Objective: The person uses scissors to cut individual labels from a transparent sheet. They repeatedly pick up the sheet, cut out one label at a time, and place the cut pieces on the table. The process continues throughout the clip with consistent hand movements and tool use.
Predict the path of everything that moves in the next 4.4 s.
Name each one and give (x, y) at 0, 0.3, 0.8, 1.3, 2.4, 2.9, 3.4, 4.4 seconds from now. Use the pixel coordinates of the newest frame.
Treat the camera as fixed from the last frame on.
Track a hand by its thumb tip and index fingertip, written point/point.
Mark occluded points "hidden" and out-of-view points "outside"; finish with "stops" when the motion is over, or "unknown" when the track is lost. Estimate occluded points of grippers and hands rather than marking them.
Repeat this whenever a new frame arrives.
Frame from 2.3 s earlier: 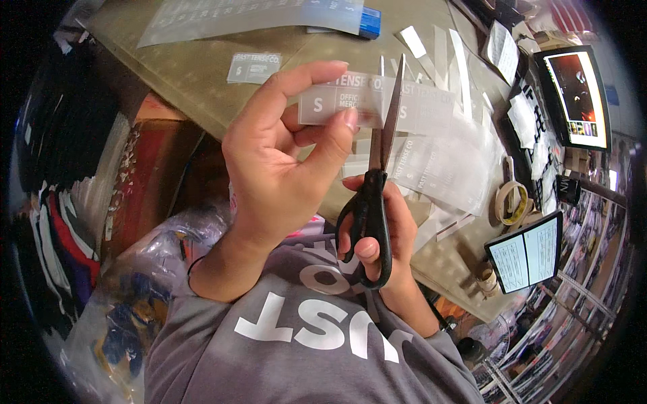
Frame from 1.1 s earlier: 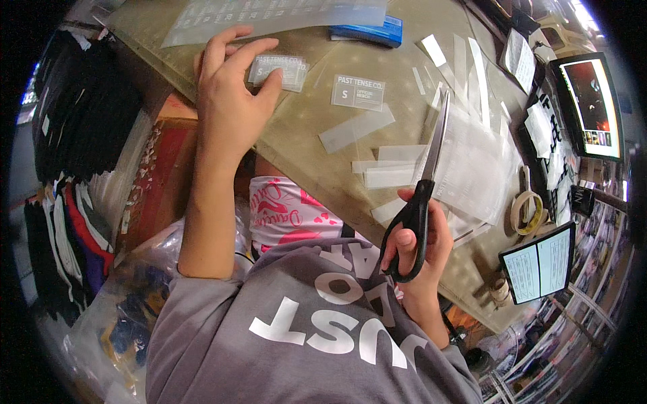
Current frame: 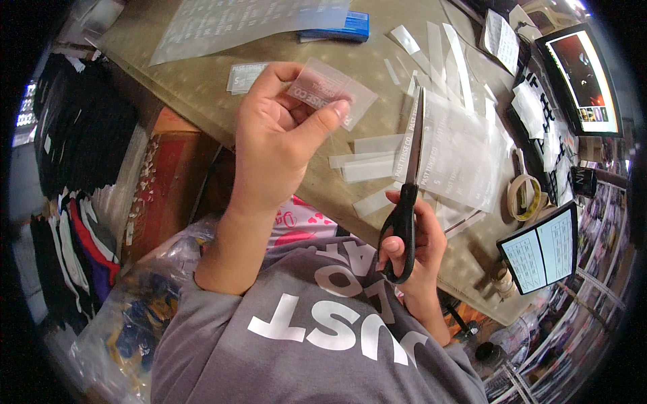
black-handled scissors: (409, 192) (408, 193) (405, 187) (398, 187) (476, 192) (503, 227) (451, 249) (423, 270)
transparent sheet of S and M labels: (450, 151) (450, 151) (450, 151) (450, 151) (450, 151) (450, 151) (461, 141) (459, 145)
small clear size S label: (332, 93) (362, 112) (371, 114) (367, 113) (264, 78) (268, 78) (274, 78) (274, 78)
left hand: (342, 106)/(331, 79) (385, 130)/(370, 101) (396, 132)/(383, 107) (391, 127)/(378, 103) (236, 76)/(257, 59) (319, 112)/(345, 72) (421, 157)/(418, 112) (406, 140)/(414, 119)
right hand: (378, 240)/(392, 196) (389, 259)/(384, 193) (372, 248)/(383, 185) (362, 247)/(378, 186) (455, 231)/(452, 191) (485, 256)/(479, 221) (432, 290)/(431, 246) (427, 311)/(398, 268)

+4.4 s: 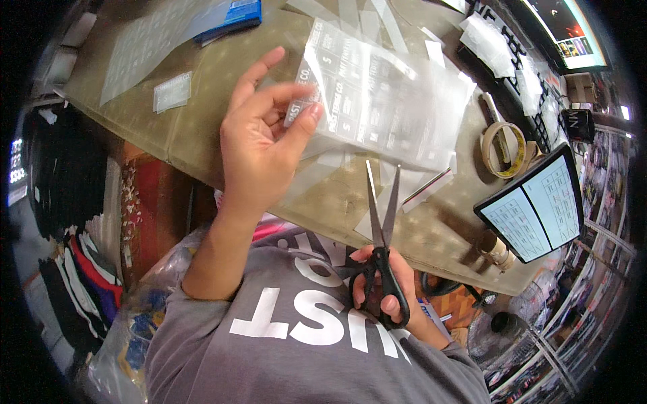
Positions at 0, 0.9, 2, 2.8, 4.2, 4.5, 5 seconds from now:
black-handled scissors: (381, 252) (349, 229) (352, 225) (355, 208) (450, 156) (444, 126) (492, 65)
transparent sheet of S and M labels: (382, 99) (382, 112) (384, 114) (386, 118) (400, 141) stops
small clear size S label: hidden hidden hidden hidden (314, 189) (352, 166) (270, 94)
small clear size S label: hidden hidden hidden hidden (330, 128) (343, 120) (373, 104)
left hand: (315, 110)/(319, 85) (336, 164)/(337, 109) (340, 173)/(335, 111) (342, 177)/(340, 114) (318, 171)/(336, 149) (330, 187)/(353, 169) (367, 148)/(365, 64)
right hand: (384, 302)/(357, 253) (333, 284)/(332, 227) (320, 280)/(334, 226) (319, 265)/(338, 214) (378, 207)/(411, 158) (384, 169)/(427, 120) (419, 125)/(447, 71)

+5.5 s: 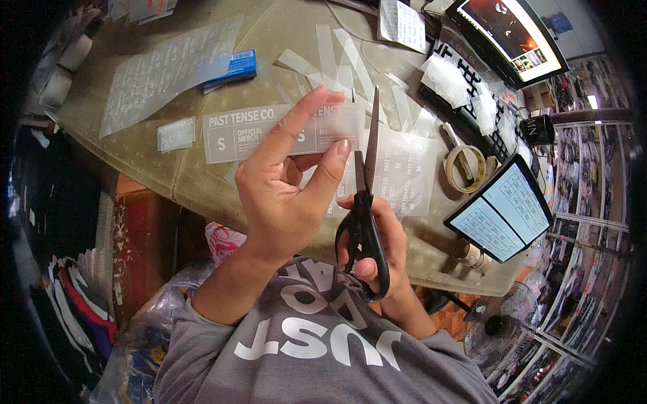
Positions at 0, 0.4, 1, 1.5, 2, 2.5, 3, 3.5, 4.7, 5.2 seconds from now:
black-handled scissors: (363, 198) (362, 195) (372, 190) (406, 199) (321, 211) (257, 206) (218, 199) (195, 191) (196, 182) (202, 184)
small clear size S label: (243, 134) (244, 139) (267, 127) (269, 106) (263, 127) (188, 151) (160, 159) (147, 159) (155, 147) (163, 148)
small clear size S label: (321, 126) (325, 131) (342, 126) (334, 106) (339, 125) (267, 131) (219, 129) (184, 135) stops
left hand: (338, 145)/(324, 90) (343, 151)/(330, 95) (312, 140)/(273, 82) (264, 125)/(217, 81) (272, 141)/(246, 110) (211, 149)/(173, 137) (177, 152)/(148, 147) (157, 153)/(141, 148) (157, 153)/(146, 141) (169, 157)/(153, 140)
right hand: (352, 269)/(344, 197) (341, 266)/(345, 193) (342, 252)/(352, 191) (384, 253)/(381, 200) (310, 277)/(304, 214) (242, 275)/(250, 210) (202, 258)/(220, 204) (182, 242)/(201, 202) (182, 223)/(204, 203) (190, 230)/(208, 200)

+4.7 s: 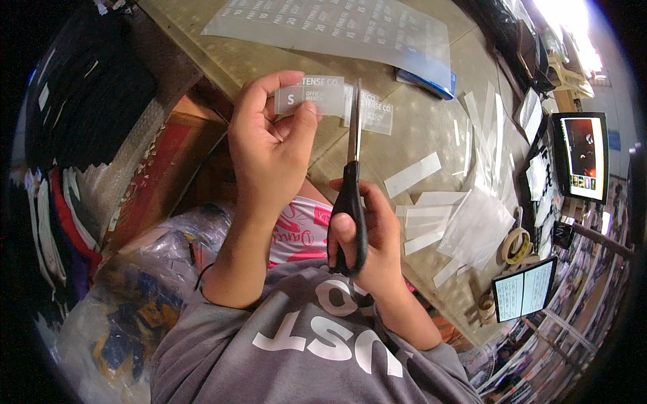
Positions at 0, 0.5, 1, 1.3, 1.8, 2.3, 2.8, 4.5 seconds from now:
black-handled scissors: (352, 169) (370, 179) (441, 215) (463, 235) (446, 248) (442, 247) (442, 244) (497, 254)
small clear size S label: (310, 96) (344, 112) (457, 159) (487, 175) (458, 186) (455, 191) (457, 198) (355, 113)
left hand: (312, 106)/(299, 80) (345, 126)/(334, 93) (438, 161)/(445, 126) (473, 168)/(478, 146) (442, 186)/(457, 159) (440, 191)/(456, 177) (441, 197)/(458, 182) (363, 119)/(350, 79)
right hand: (331, 214)/(334, 190) (349, 230)/(349, 192) (415, 257)/(414, 220) (444, 264)/(439, 234) (448, 297)/(421, 248) (436, 295)/(420, 246) (428, 294)/(420, 244) (488, 284)/(473, 251)

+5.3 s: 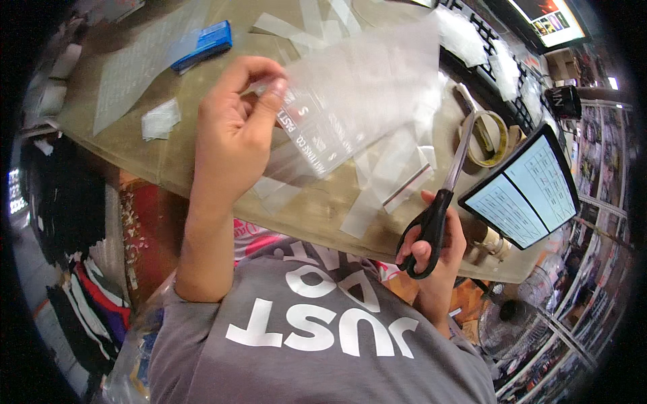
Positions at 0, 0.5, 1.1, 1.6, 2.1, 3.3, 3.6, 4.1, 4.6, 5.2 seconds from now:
black-handled scissors: (444, 197) (386, 247) (336, 241) (329, 227) (331, 228) (331, 220) (336, 215) (343, 199) (413, 152) (404, 63)
transparent sheet of S and M labels: (359, 96) (328, 100) (319, 114) (321, 133) (320, 132) (325, 133) (328, 141) (335, 141) (356, 146) (356, 146)
clear strip of two labels: hidden hidden hidden hidden hidden hidden hidden (306, 157) (298, 185) (267, 121)
left hand: (281, 86)/(282, 78) (267, 84)/(260, 61) (295, 152)/(284, 98) (299, 177)/(291, 119) (299, 177)/(292, 115) (304, 190)/(297, 125) (305, 196)/(299, 130) (310, 202)/(309, 140) (275, 217)/(309, 176) (277, 246)/(174, 136)
right hand: (414, 247)/(423, 196) (392, 306)/(357, 245) (340, 296)/(325, 241) (328, 284)/(320, 227) (322, 284)/(321, 227) (319, 274)/(321, 224) (318, 266)/(325, 217) (319, 248)/(331, 200) (357, 212)/(386, 158) (341, 122)/(375, 75)

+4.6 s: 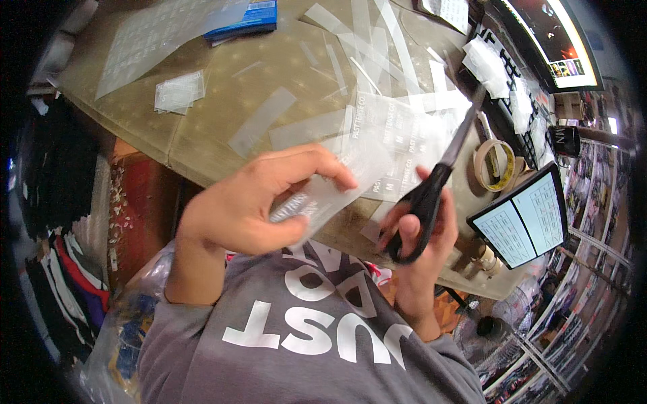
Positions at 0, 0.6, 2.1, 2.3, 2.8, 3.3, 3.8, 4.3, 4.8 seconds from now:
black-handled scissors: (443, 171) (459, 92) (383, 157) (380, 158) (386, 170) (380, 194) stops
clear strip of two labels: (334, 187) (328, 117) (289, 76) (290, 76) (319, 37) (352, 48) (358, 55) stops
left hand: (303, 217)/(346, 180) (321, 251)/(213, 111) (354, 110)/(333, 59) (354, 108)/(333, 58) (359, 101)/(354, 64) (357, 122)/(352, 45) (355, 136)/(354, 54) (359, 140)/(357, 58) (358, 140)/(355, 61)
right hand: (388, 221)/(412, 172) (398, 135)/(424, 94) (363, 249)/(350, 156) (347, 245)/(350, 158) (350, 236)/(356, 175) (373, 272)/(350, 193) (341, 268)/(351, 186) (333, 262)/(353, 188) (331, 258)/(352, 194)

